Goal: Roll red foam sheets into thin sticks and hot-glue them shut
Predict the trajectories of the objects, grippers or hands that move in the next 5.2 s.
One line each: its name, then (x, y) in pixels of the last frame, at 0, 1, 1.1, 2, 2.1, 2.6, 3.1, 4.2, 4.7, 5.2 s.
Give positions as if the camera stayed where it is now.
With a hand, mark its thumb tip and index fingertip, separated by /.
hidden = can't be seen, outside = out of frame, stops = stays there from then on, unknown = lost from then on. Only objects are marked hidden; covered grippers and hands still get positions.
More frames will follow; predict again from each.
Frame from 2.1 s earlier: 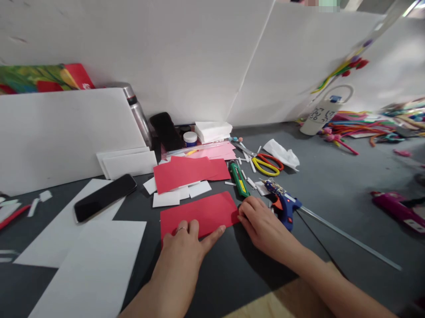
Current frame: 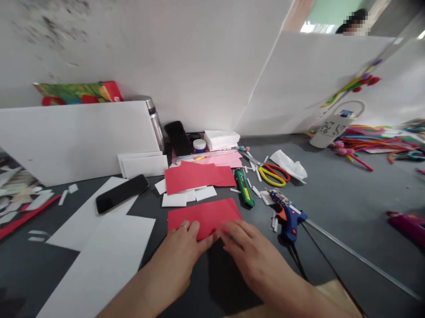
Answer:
left hand: (180, 262)/(216, 233) (170, 234)/(173, 243) (168, 236)/(170, 243) (200, 263)/(197, 233) (198, 261)/(196, 233) (173, 236)/(172, 243) (166, 234)/(169, 244) (178, 260)/(190, 239) (172, 257)/(177, 245) (180, 241)/(186, 246)
right hand: (228, 246)/(222, 229) (209, 242)/(208, 240) (209, 243)/(205, 237) (210, 244)/(205, 237) (210, 244)/(206, 238) (209, 242)/(206, 237) (210, 242)/(206, 236) (198, 268)/(191, 234) (212, 244)/(206, 233) (209, 236)/(209, 238)

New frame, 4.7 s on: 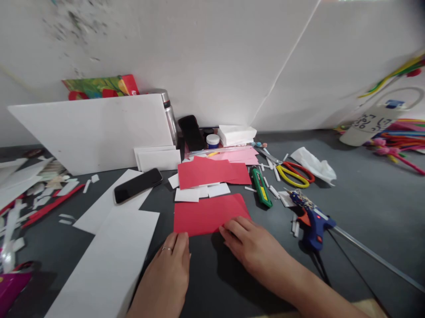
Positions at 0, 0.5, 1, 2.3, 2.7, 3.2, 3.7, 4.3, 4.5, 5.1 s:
left hand: (184, 252)/(190, 241) (193, 237)/(199, 242) (195, 232)/(201, 242) (192, 236)/(211, 229) (193, 246)/(213, 227) (206, 251)/(214, 230) (205, 251)/(214, 230) (209, 248)/(220, 228) (206, 247)/(220, 228) (205, 245)/(223, 227)
right hand: (226, 244)/(220, 232) (223, 235)/(223, 237) (226, 230)/(224, 232) (225, 225)/(225, 227) (225, 224)/(226, 226) (226, 224)/(227, 227) (226, 224)/(227, 227) (229, 222)/(231, 225) (233, 222)/(233, 226) (244, 223)/(245, 228)

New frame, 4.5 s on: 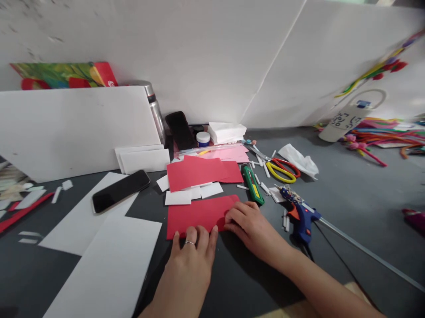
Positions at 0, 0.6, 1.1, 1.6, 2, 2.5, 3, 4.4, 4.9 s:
left hand: (201, 251)/(214, 229) (199, 249)/(218, 228) (198, 249)/(218, 227) (198, 250)/(220, 227) (199, 250)/(219, 227) (201, 250)/(215, 228) (191, 254)/(206, 230) (166, 232)/(168, 244) (166, 232)/(164, 239)
right hand: (227, 222)/(228, 226) (238, 223)/(239, 228) (245, 218)/(245, 225) (249, 219)/(245, 223) (261, 224)/(243, 216) (225, 272)/(217, 236) (229, 264)/(224, 233) (227, 253)/(225, 235) (226, 252)/(225, 235)

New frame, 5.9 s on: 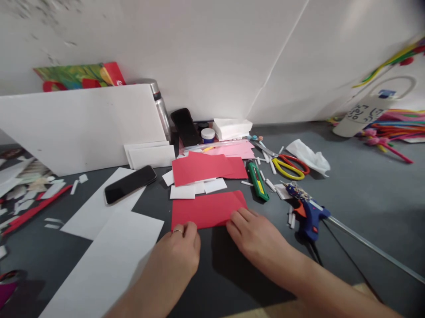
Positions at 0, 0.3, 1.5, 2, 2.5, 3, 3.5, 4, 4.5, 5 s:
left hand: (180, 240)/(190, 236) (181, 234)/(189, 239) (171, 230)/(207, 220) (184, 236)/(202, 221) (190, 246)/(203, 228) (195, 245)/(202, 226) (201, 239)/(219, 219) (204, 237)/(224, 219) (203, 236)/(224, 218) (203, 233)/(223, 218)
right hand: (235, 233)/(232, 233) (231, 226)/(231, 230) (231, 214)/(231, 220) (243, 213)/(241, 222) (241, 212)/(239, 219) (241, 212)/(239, 219) (242, 211)/(239, 218) (248, 209)/(245, 214) (266, 217)/(247, 215) (238, 231)/(227, 224)

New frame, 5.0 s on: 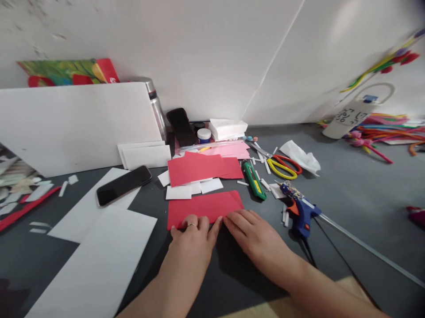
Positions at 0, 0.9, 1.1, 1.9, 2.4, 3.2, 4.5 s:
left hand: (199, 234)/(219, 218) (176, 230)/(187, 233) (173, 237)/(186, 235) (181, 225)/(195, 231) (181, 236)/(193, 229) (180, 234)/(191, 231) (197, 238)/(219, 220)
right hand: (234, 230)/(224, 224) (232, 222)/(224, 223) (239, 221)/(224, 223) (233, 216)/(230, 224) (236, 215)/(233, 223) (239, 217)/(238, 226) (241, 216)/(239, 224)

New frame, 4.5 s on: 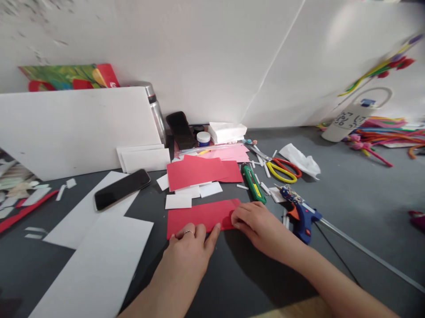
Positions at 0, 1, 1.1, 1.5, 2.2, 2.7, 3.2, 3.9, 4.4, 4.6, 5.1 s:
left hand: (195, 243)/(218, 224) (178, 241)/(186, 242) (177, 240)/(186, 242) (173, 239)/(184, 240) (167, 246)/(183, 241) (169, 241)/(185, 243) (171, 240)/(185, 244) (172, 236)/(185, 243) (176, 231)/(187, 240) (176, 230)/(191, 236) (176, 240)/(196, 233)
right hand: (240, 220)/(239, 229) (238, 237)/(236, 238) (237, 238)/(237, 239) (238, 236)/(235, 235) (240, 230)/(233, 230) (238, 230)/(233, 231) (237, 234)/(233, 232) (246, 228)/(233, 232) (240, 222)/(239, 232) (239, 220)/(237, 230) (243, 226)/(237, 232)

